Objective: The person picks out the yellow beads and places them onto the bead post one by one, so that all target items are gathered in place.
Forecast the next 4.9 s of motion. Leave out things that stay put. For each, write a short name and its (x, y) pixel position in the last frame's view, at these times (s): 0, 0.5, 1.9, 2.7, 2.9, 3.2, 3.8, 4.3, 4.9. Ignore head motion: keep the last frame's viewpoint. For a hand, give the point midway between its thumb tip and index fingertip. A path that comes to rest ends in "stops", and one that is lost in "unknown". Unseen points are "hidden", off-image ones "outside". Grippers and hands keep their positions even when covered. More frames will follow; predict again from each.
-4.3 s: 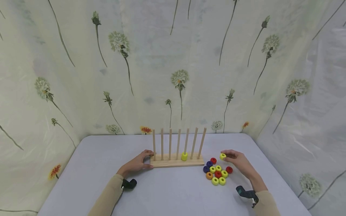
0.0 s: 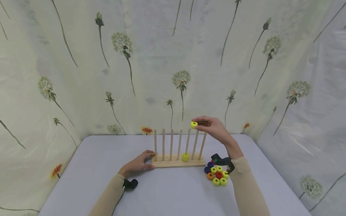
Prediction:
yellow bead: (194, 125) (192, 125) (190, 126) (186, 153) stops
right hand: (200, 124) (198, 123) (197, 125) (197, 125) (197, 125) (197, 125) (201, 125) (203, 136) (216, 153)

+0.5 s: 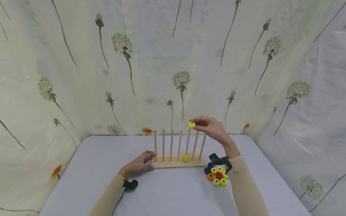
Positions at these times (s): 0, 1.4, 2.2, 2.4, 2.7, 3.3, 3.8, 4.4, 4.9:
yellow bead: (192, 125) (190, 127) (186, 153) stops
right hand: (198, 124) (197, 126) (197, 126) (197, 126) (197, 125) (201, 126) (204, 137) (216, 153) (228, 164)

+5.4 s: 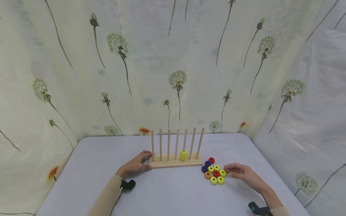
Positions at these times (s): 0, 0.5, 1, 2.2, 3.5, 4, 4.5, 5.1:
yellow bead: (223, 173) (223, 173) (222, 173) (224, 171) (215, 168) (210, 163) (204, 153) (202, 143)
right hand: (230, 167) (229, 168) (225, 168) (227, 167) (220, 164) (214, 160) (210, 150) (208, 142)

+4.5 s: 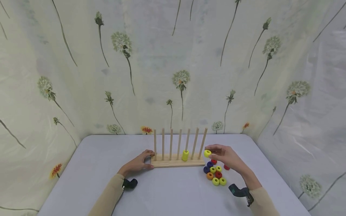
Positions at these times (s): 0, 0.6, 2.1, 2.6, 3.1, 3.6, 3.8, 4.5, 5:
yellow bead: (208, 154) (205, 144) (195, 126) (193, 125) (191, 125) (190, 126) (190, 127) (189, 127) (186, 149)
right hand: (212, 151) (211, 142) (201, 125) (199, 123) (197, 123) stops

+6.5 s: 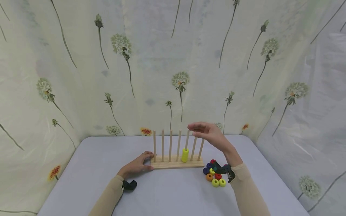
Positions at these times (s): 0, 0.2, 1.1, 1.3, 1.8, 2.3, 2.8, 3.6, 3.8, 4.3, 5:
right hand: (197, 130) (198, 134) (215, 158) (220, 159) (225, 164) (225, 165) (224, 166) (222, 167) (222, 168) (223, 166) (225, 163)

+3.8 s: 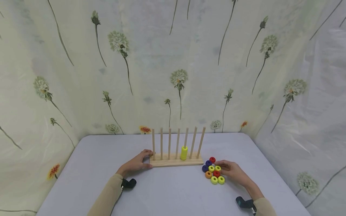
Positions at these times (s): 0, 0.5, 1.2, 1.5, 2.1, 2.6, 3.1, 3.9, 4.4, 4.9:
yellow bead: (218, 169) (219, 167) (220, 165) (220, 163) (216, 161) (212, 159) (211, 159) (214, 162) (216, 161) (212, 155)
right hand: (221, 165) (221, 164) (223, 161) (223, 160) (220, 157) (217, 155) (215, 156) (218, 158) (220, 158) (216, 152)

